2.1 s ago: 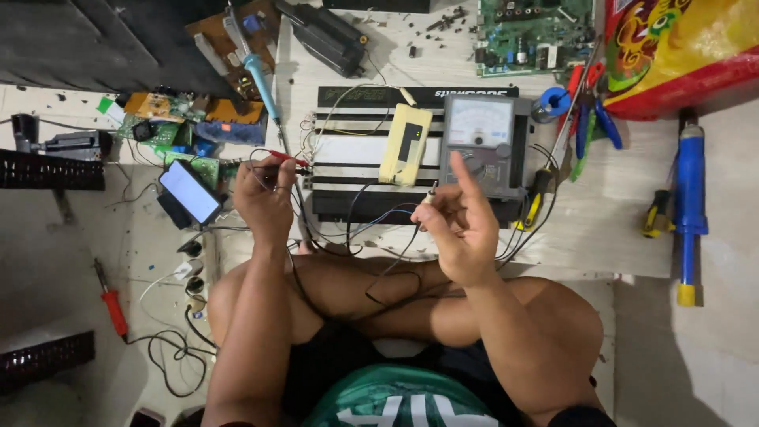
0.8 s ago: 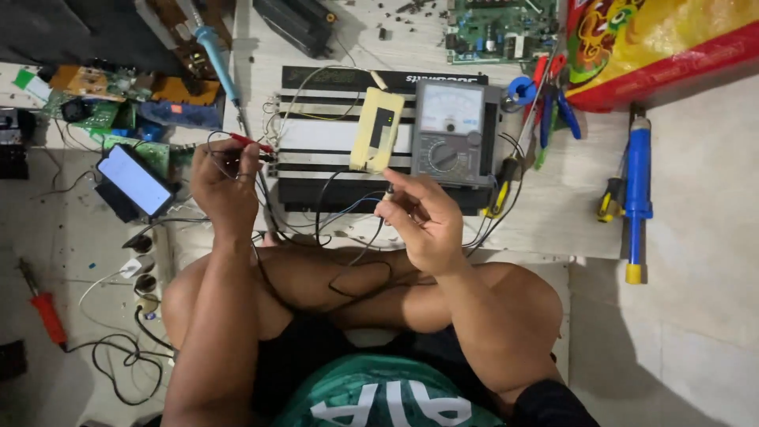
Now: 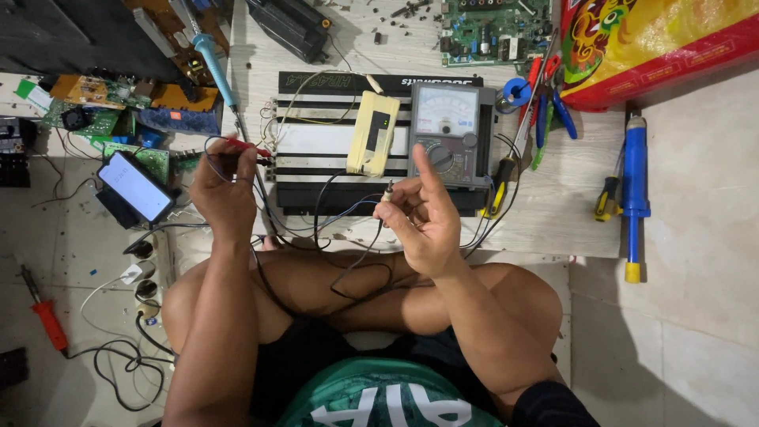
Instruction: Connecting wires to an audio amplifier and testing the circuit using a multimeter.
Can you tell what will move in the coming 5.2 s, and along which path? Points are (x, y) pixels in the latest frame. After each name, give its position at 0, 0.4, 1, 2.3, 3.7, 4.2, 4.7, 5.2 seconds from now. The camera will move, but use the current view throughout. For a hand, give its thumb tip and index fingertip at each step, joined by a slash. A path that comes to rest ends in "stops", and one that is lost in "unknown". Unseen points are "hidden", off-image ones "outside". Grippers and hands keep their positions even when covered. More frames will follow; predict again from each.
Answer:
red and black multimeter probes: (242, 151) (242, 149) (241, 152) (259, 141) (239, 149) (244, 148) (242, 149) (232, 150)
audio cable with cream jack plug: (387, 198) (388, 195) (386, 198) hidden (400, 193) (388, 199) (392, 202) (402, 205)
left hand: (249, 151)/(232, 143) (249, 150)/(234, 144) (250, 151)/(233, 145) (272, 140)/(263, 123) (249, 150)/(241, 144) (252, 149)/(237, 141) (249, 148)/(232, 146) (239, 148)/(231, 147)
right hand: (385, 207)/(424, 151) (384, 207)/(395, 169) (383, 206)/(389, 172) (319, 123)/(323, 87) (396, 198)/(408, 165) (384, 206)/(395, 173) (386, 212)/(432, 155) (391, 215)/(444, 165)

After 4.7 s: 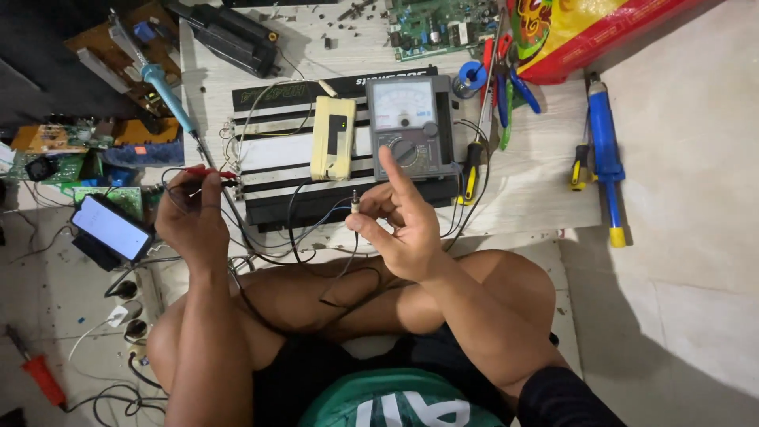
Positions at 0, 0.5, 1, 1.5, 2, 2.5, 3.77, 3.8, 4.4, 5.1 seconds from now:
audio cable with cream jack plug: (356, 208) (367, 209) (378, 210) (371, 195) (388, 191) (362, 208) (383, 179) (383, 180) (378, 188) (369, 198)
left hand: (213, 174)/(195, 175) (204, 176)/(195, 176) (201, 179)/(188, 181) (205, 175)/(192, 174) (211, 176)/(204, 178) (216, 175)/(199, 172) (205, 176)/(198, 173) (205, 176)/(198, 173) (217, 174)/(208, 167) (222, 176)/(208, 173)
right hand: (353, 219)/(388, 154) (357, 221)/(399, 163) (364, 226)/(389, 174) (363, 211)/(371, 170) (380, 202)/(388, 166) (360, 202)/(387, 145) (380, 178)/(403, 133) (379, 178)/(403, 134) (371, 191)/(401, 142) (365, 207)/(374, 172)

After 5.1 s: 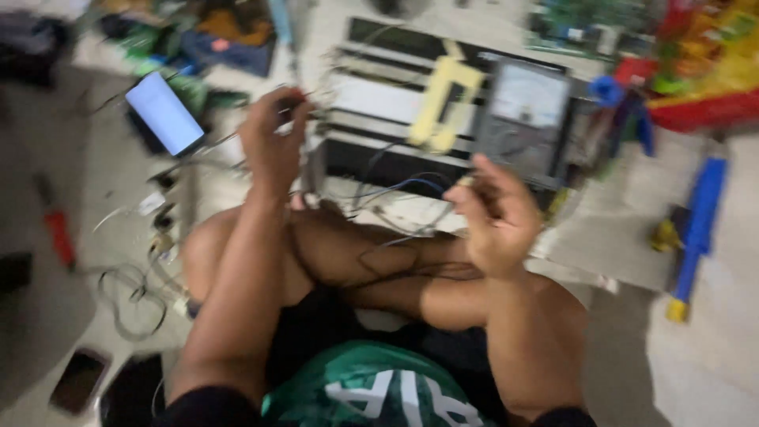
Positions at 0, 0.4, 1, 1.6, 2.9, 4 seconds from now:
right hand: (455, 191)/(481, 158) (464, 180)/(497, 145) (465, 178)/(498, 142) (453, 185)/(478, 154) (460, 185)/(488, 144) (458, 188)/(471, 171)

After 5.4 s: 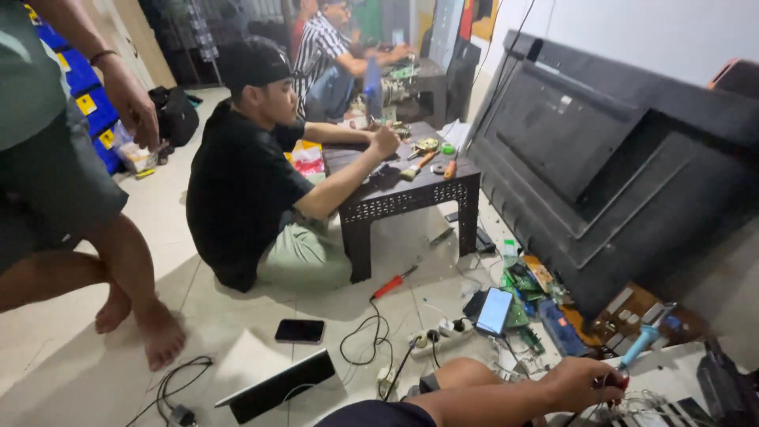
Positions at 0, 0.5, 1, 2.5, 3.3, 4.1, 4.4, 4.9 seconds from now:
red and black multimeter probes: (617, 383) (610, 378) (568, 392) (604, 403) stops
left hand: (621, 392)/(622, 386) (620, 391)/(615, 385) (575, 397)/(580, 393) (600, 406)/(596, 392) (606, 409)/(602, 394) stops

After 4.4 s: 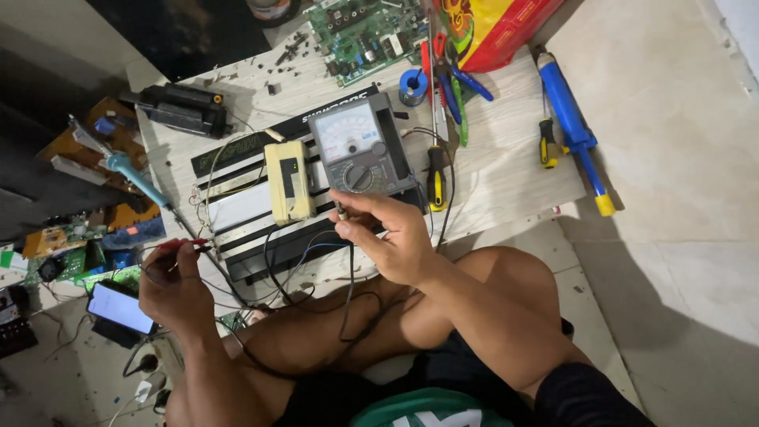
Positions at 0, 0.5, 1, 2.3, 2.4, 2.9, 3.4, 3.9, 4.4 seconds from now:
red and black multimeter probes: (179, 247) (180, 250) (179, 249) (179, 250) (179, 250) (308, 201) (527, 280) (180, 248) (173, 246)
audio cable with cream jack plug: (343, 215) (341, 220) (340, 220) (339, 224) (339, 224) (340, 225) (340, 226) (340, 227) (328, 221)
left hand: (187, 248)/(168, 252) (188, 251)/(172, 256) (184, 250)/(169, 254) (187, 247)/(171, 252) (188, 247)/(172, 251) (307, 202)/(306, 192) (527, 275)/(539, 271) (191, 247)/(179, 251) (181, 244)/(165, 250)
right hand: (334, 225)/(330, 193) (333, 230)/(331, 199) (328, 228)/(329, 203) (332, 234)/(333, 189) (332, 234)/(334, 189) (457, 232)/(475, 194) (674, 324)/(694, 300) (323, 235)/(329, 190) (317, 230)/(319, 186)

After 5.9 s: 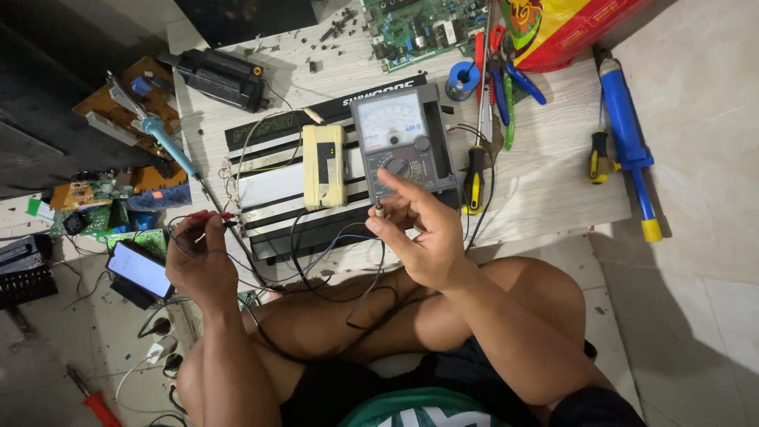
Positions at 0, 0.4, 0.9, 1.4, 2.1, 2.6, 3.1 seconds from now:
red and black multimeter probes: (208, 219) (208, 220) (208, 218) (206, 221) (320, 308) (392, 285) (567, 130)
audio cable with cream jack plug: (379, 211) (380, 210) (381, 209) (383, 215) (371, 267) hidden hidden
left hand: (216, 218)/(197, 220) (216, 217)/(198, 219) (215, 217)/(198, 219) (211, 219)/(197, 221) (320, 345)/(332, 316) (370, 338)/(379, 320) (47, 235)/(10, 234)
right hand: (371, 221)/(381, 175) (371, 219)/(378, 179) (370, 218)/(372, 190) (368, 219)/(373, 194) (361, 281)/(350, 257) (399, 248)/(398, 236) (578, 114)/(582, 116)

